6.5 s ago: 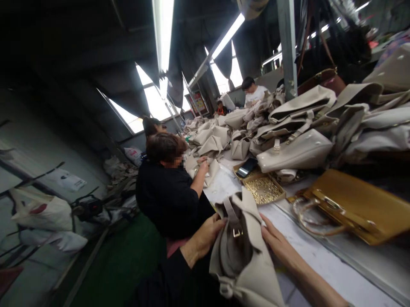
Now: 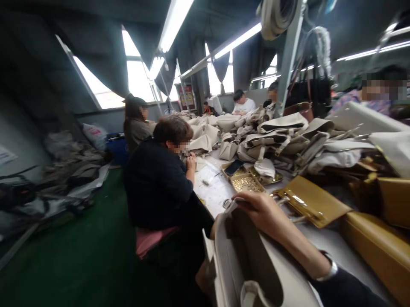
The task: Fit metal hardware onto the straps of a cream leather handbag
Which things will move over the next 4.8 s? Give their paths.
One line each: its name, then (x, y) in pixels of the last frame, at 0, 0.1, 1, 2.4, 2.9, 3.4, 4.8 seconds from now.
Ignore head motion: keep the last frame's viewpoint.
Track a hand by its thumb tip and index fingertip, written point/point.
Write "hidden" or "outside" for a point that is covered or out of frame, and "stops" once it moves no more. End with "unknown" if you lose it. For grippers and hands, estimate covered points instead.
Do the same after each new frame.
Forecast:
cream leather handbag: (253, 264) (251, 260) (262, 231) (261, 258) (250, 262) (258, 264) (266, 283)
cream fabric zip pouch: (265, 168) (265, 168) (265, 168) (283, 209) (283, 218) (283, 218) (280, 187)
right hand: (236, 205)/(230, 205) (250, 206)/(242, 205) (272, 186)/(264, 194) (310, 216)/(314, 213) (305, 255)/(313, 260) (299, 261)/(302, 272) (356, 161)/(340, 156)

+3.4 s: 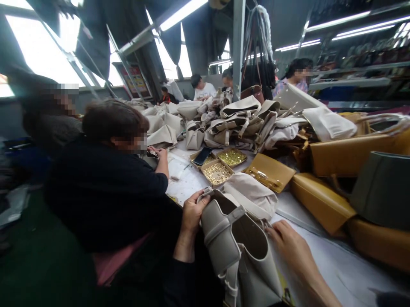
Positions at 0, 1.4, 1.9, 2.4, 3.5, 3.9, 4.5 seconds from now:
cream leather handbag: (237, 247) (246, 268) (246, 264) hidden (223, 246) (225, 231) (228, 239)
cream fabric zip pouch: (252, 194) (248, 169) (246, 220) (247, 240) (232, 226) (234, 224) (237, 233)
left hand: (211, 195)/(210, 189) (202, 204)/(211, 214) (188, 198)/(194, 216) unknown
right hand: (268, 228)/(271, 236) (312, 131)/(297, 129) (270, 193)/(264, 192) (225, 209)/(231, 216) (232, 202)/(229, 205) (233, 202)/(234, 205) (235, 206)/(235, 208)

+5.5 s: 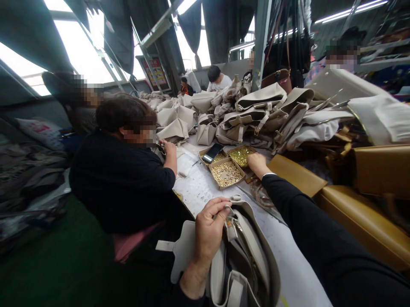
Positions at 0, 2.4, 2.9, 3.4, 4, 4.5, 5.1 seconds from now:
cream leather handbag: (234, 260) (225, 258) (233, 293) (233, 285) (233, 286) (234, 286) (237, 290)
cream fabric zip pouch: (242, 254) (246, 262) (247, 287) (246, 283) (247, 285) (250, 286) (254, 293)
left hand: (228, 208)/(233, 206) (242, 242)/(251, 241) (246, 230)/(246, 227) (242, 226)/(241, 226) (242, 227)/(246, 226) (238, 229)/(245, 228) (239, 237)/(249, 235)
right hand: (246, 165)/(249, 160) (256, 227)/(253, 218) (255, 233)/(252, 231) (250, 229)/(248, 228) (248, 228)/(246, 226) (250, 229)/(247, 228) (251, 234)/(252, 237)

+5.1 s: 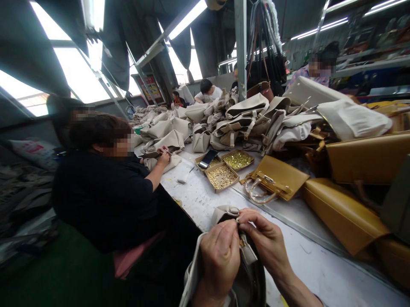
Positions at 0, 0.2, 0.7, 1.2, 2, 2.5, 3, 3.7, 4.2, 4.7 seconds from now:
cream leather handbag: (231, 273) (230, 271) (230, 269) (230, 268) (231, 267) (232, 267) (231, 268) (230, 269) (222, 263) (225, 277)
cream fabric zip pouch: (245, 273) (244, 272) (242, 270) (242, 269) (243, 272) (243, 272) (242, 273) (242, 274) (236, 240) (230, 268)
left hand: (232, 229)/(239, 225) (233, 226)/(236, 224) (235, 219)/(235, 219) (235, 219)/(236, 219) (233, 224)/(238, 223) (233, 223)/(237, 222) (233, 223)/(235, 221) (233, 225)/(236, 224) (222, 210)/(222, 205) (219, 225)/(227, 212)
right hand: (241, 225)/(242, 227) (240, 223)/(240, 224) (241, 221)/(240, 222) (242, 221)/(240, 221) (244, 225)/(243, 228) (241, 221)/(242, 215) (242, 222)/(238, 219) (240, 222)/(238, 220) (227, 272)/(221, 286) (233, 237)/(231, 243)

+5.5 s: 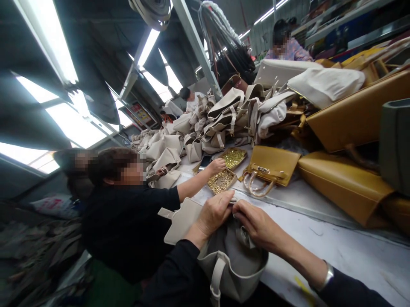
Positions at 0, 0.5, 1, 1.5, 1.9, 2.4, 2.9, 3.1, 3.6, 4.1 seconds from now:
cream leather handbag: (227, 256) (241, 266) (264, 275) (267, 278) (261, 275) stops
cream fabric zip pouch: (242, 252) (257, 255) (276, 257) (273, 259) (268, 257) stops
left hand: (231, 206)/(236, 193) (235, 201)/(242, 194) (249, 205)/(251, 205) (245, 205)/(247, 201) stops
right hand: (237, 215)/(237, 221) (242, 209)/(242, 215) (249, 211)/(247, 214) (250, 213)/(248, 215) (253, 214)/(249, 216) (253, 213)/(251, 214) (253, 213)/(250, 214) (253, 212)/(252, 214) (251, 210)/(253, 213) (248, 210)/(254, 199)

